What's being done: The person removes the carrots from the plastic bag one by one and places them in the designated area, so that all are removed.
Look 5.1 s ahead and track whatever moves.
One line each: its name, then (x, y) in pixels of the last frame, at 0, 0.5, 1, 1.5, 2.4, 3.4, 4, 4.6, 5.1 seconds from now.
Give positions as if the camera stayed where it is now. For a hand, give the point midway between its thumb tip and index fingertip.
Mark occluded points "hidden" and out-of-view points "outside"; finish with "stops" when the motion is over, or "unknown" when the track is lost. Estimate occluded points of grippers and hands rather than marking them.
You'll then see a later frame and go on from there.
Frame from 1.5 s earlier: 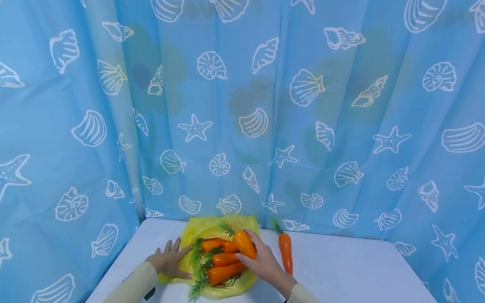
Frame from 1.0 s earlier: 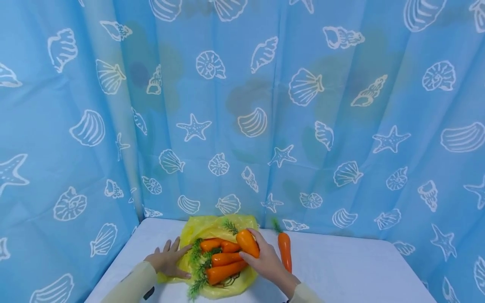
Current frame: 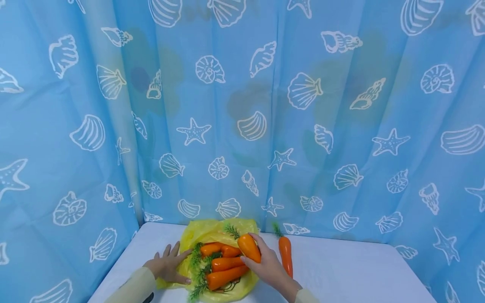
orange carrot with green leaves: (252, 250) (252, 250) (258, 246) (267, 243) (278, 241) (293, 238) (302, 240) (305, 243) (308, 248)
right hand: (248, 238) (247, 238) (254, 235) (261, 232) (274, 230) (290, 228) (302, 233) (305, 236) (309, 240)

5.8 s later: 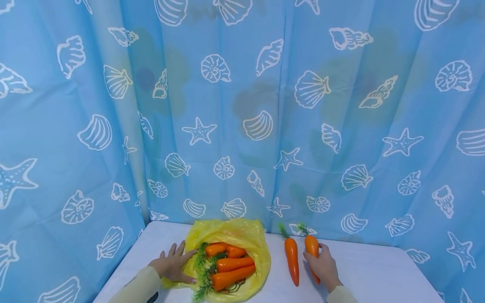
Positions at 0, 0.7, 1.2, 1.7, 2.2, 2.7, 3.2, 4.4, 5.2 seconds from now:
orange carrot with green leaves: (313, 252) (309, 258) (308, 260) (308, 260) (308, 261) stops

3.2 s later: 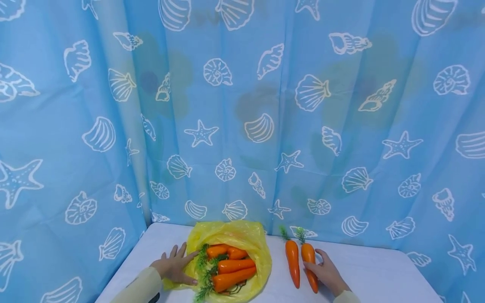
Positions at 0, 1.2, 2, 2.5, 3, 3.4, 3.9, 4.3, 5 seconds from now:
right hand: (310, 254) (311, 250) (311, 250) (312, 240) (303, 229) (291, 229) (280, 233) (274, 234) (260, 239)

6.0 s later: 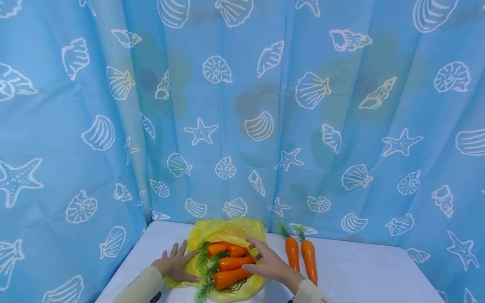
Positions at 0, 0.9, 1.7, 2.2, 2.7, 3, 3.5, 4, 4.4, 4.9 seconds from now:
orange carrot with green leaves: (233, 277) (233, 277) (233, 277) (233, 277) (233, 277) (233, 277) (232, 279) (231, 280) (230, 281) (227, 292)
right hand: (248, 246) (241, 258) (237, 264) (232, 267) (235, 268) (235, 270) (235, 271) (235, 273) (234, 275) (229, 287)

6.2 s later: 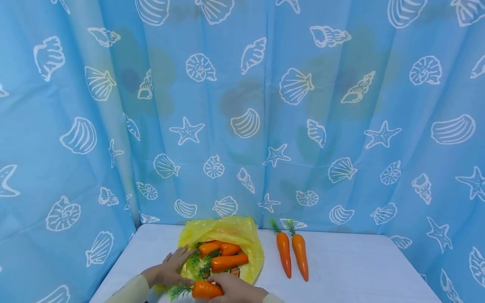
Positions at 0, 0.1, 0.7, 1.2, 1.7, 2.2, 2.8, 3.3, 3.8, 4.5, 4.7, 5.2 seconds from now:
orange carrot with green leaves: (213, 291) (212, 288) (218, 269) (225, 259) (241, 251) (249, 249) (260, 245) (274, 241) (284, 241) (298, 238) (300, 238) (304, 239)
right hand: (211, 288) (212, 285) (215, 266) (223, 254) (237, 245) (245, 240) (255, 238) (269, 235) (278, 233) (291, 230) (293, 231) (299, 232)

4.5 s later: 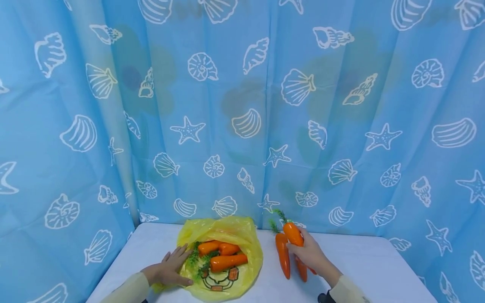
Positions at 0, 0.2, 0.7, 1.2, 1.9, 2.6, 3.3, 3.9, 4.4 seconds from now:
orange carrot with green leaves: (297, 239) (299, 239) (303, 240) (309, 241) (316, 245) (321, 246) (319, 248) (319, 252) (316, 258)
right hand: (291, 231) (293, 232) (298, 233) (305, 235) (312, 239) (318, 243) (317, 238) (316, 242) (315, 249)

